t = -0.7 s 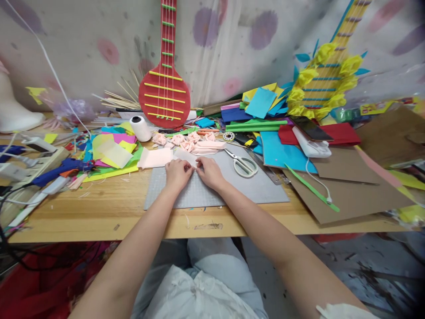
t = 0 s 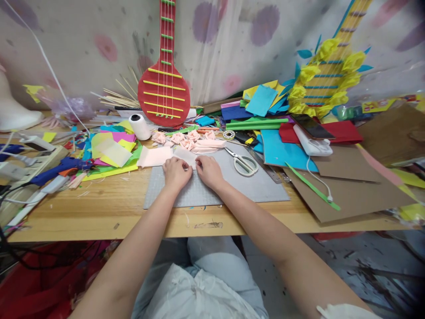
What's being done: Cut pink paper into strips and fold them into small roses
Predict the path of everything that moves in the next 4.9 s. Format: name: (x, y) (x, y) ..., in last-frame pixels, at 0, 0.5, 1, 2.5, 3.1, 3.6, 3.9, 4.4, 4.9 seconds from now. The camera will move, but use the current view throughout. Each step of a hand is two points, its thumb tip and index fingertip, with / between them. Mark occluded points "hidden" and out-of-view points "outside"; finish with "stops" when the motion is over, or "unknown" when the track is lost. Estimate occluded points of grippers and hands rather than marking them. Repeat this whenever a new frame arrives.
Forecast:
pale pink paper strip: (187, 158) (187, 158) (187, 157) (188, 162) (193, 163) (192, 163) (195, 166) (198, 164) (195, 160)
left hand: (190, 167)/(188, 169) (189, 165)/(188, 168) (190, 166)/(190, 165) (167, 159)/(171, 155) (190, 174)/(193, 167) (187, 160)/(185, 156) (191, 166)/(186, 158) (195, 161)/(191, 161) (189, 159)/(187, 153)
right hand: (199, 165)/(195, 162) (198, 164)/(195, 163) (198, 165)/(195, 163) (208, 167)/(200, 159) (211, 164)/(203, 157) (211, 165)/(204, 156) (213, 164)/(206, 155) (206, 169)/(200, 157) (202, 169)/(199, 170)

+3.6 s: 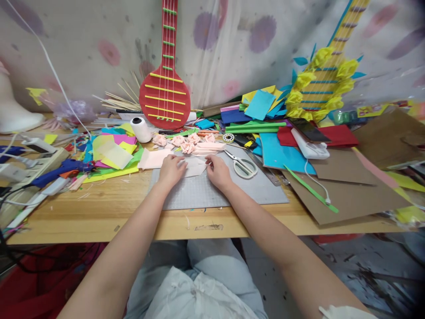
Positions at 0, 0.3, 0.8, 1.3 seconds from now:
right hand: (211, 167)/(204, 159) (213, 167)/(206, 158) (207, 172)/(200, 159) (202, 171)/(199, 172)

